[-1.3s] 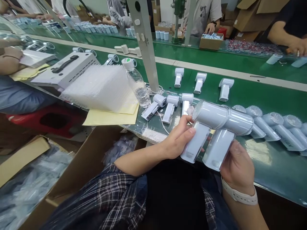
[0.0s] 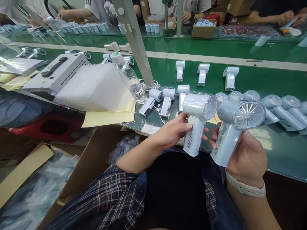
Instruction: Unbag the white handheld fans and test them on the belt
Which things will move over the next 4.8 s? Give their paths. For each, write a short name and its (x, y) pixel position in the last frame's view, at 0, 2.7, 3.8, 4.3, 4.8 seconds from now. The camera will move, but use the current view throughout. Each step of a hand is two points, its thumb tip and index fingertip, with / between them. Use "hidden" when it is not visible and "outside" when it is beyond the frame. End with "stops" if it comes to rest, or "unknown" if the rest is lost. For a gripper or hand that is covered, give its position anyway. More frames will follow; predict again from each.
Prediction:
pale blue-white handheld fan: (197, 121) (243, 119) hidden hidden hidden
pale blue-white handheld fan: (234, 129) (260, 128) hidden hidden hidden
pale blue-white handheld fan: (203, 73) (203, 73) (220, 73) (189, 91) (181, 85)
pale blue-white handheld fan: (231, 77) (231, 77) (233, 66) (196, 92) (191, 78)
white charging cable: (163, 121) (163, 121) (163, 121) (163, 121) (190, 132)
left hand: (196, 124)/(199, 119) (257, 142)/(250, 103) (210, 109)/(210, 96) (183, 82)/(204, 91) (165, 74)/(188, 87)
right hand: (245, 128)/(228, 125) (242, 138)/(279, 113) (218, 74)/(223, 73) (206, 108)/(206, 103) (196, 115)/(200, 117)

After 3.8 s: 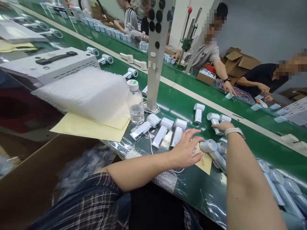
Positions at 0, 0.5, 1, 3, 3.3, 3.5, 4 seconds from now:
pale blue-white handheld fan: (214, 121) (190, 139) (183, 128) (188, 138) (203, 140) (203, 144) (203, 146)
pale blue-white handheld fan: (225, 120) (197, 146) (195, 130) (201, 140) (242, 175) (245, 179) (234, 174)
white charging cable: (177, 171) (177, 171) (177, 176) (182, 177) stops
left hand: (202, 157)/(204, 143) (188, 132)/(201, 138) (175, 121)/(190, 132) (188, 145)/(201, 142) (201, 148)/(201, 149) (205, 165)/(201, 146) (204, 166)/(201, 147)
right hand: (212, 119)/(215, 119) (201, 160)/(200, 150) (188, 157)/(190, 158) (202, 168)/(202, 159) (216, 175)/(221, 167) (223, 179)/(223, 169) (214, 175)/(215, 165)

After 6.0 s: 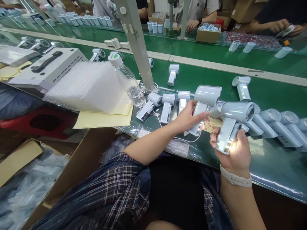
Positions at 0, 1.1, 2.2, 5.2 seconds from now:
pale blue-white handheld fan: (203, 107) (212, 114) (212, 137) hidden
pale blue-white handheld fan: (232, 123) (238, 129) (246, 150) hidden
pale blue-white handheld fan: (242, 88) (242, 88) (242, 88) (261, 98)
left hand: (207, 110)/(200, 105) (208, 116)/(214, 114) (214, 132)/(223, 129) (200, 104)/(200, 104)
right hand: (239, 126)/(222, 123) (252, 128)/(227, 130) (221, 149)/(237, 131) (249, 81)/(251, 80)

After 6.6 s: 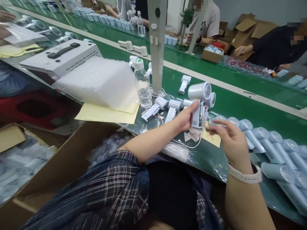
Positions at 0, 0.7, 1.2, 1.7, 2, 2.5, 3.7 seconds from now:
pale blue-white handheld fan: (208, 107) (203, 101) (201, 98) (201, 98) (198, 100) (206, 101) (234, 126)
pale blue-white handheld fan: (199, 103) (193, 101) (188, 97) (190, 98) (185, 98) (192, 103) (218, 110)
white charging cable: (191, 147) (185, 149) (183, 147) (184, 148) (186, 153) (186, 149) (183, 145)
left hand: (199, 99)/(205, 107) (184, 86)/(196, 107) (181, 88)/(195, 108) (181, 98)/(196, 111) (173, 87)/(191, 107) (178, 102)/(196, 114) (214, 128)/(209, 118)
right hand: (207, 127)/(206, 125) (192, 135)/(191, 134) (192, 132)/(191, 137) (192, 131)/(189, 136) (193, 133)/(190, 139) (199, 130)/(195, 136) (218, 136)/(219, 130)

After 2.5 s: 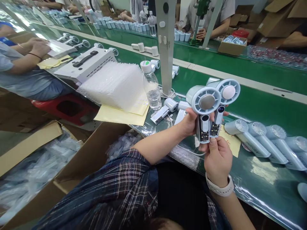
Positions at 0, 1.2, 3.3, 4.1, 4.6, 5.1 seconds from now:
pale blue-white handheld fan: (223, 105) (260, 136) (221, 137) (202, 139) (200, 141) (203, 142)
pale blue-white handheld fan: (204, 111) (232, 118) (189, 141) stops
left hand: (188, 107)/(209, 119) (233, 137)/(226, 123) (148, 109)/(153, 106) (171, 121)/(169, 122) (202, 138)/(195, 139) (122, 97)/(111, 93)
right hand: (212, 137)/(207, 143) (237, 146)/(239, 139) (211, 148)/(213, 139) (194, 151)/(197, 140) (192, 152)/(199, 138) (190, 155)/(199, 141)

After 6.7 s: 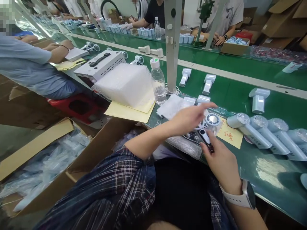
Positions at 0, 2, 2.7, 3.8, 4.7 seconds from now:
pale blue-white handheld fan: (259, 100) (227, 102) (223, 94) (222, 94) (227, 101)
pale blue-white handheld fan: (209, 84) (214, 98) (206, 94) (204, 94) (213, 102)
white charging cable: (182, 140) (182, 140) (198, 137) (199, 139) (203, 139)
left hand: (203, 117)/(216, 111) (211, 88)/(224, 101) (196, 79)/(212, 103) (190, 82)/(210, 105) (206, 97)/(221, 113)
right hand: (202, 142)/(204, 133) (232, 120)/(231, 114) (204, 127)/(205, 133) (214, 126)/(211, 135) (220, 121)/(228, 115)

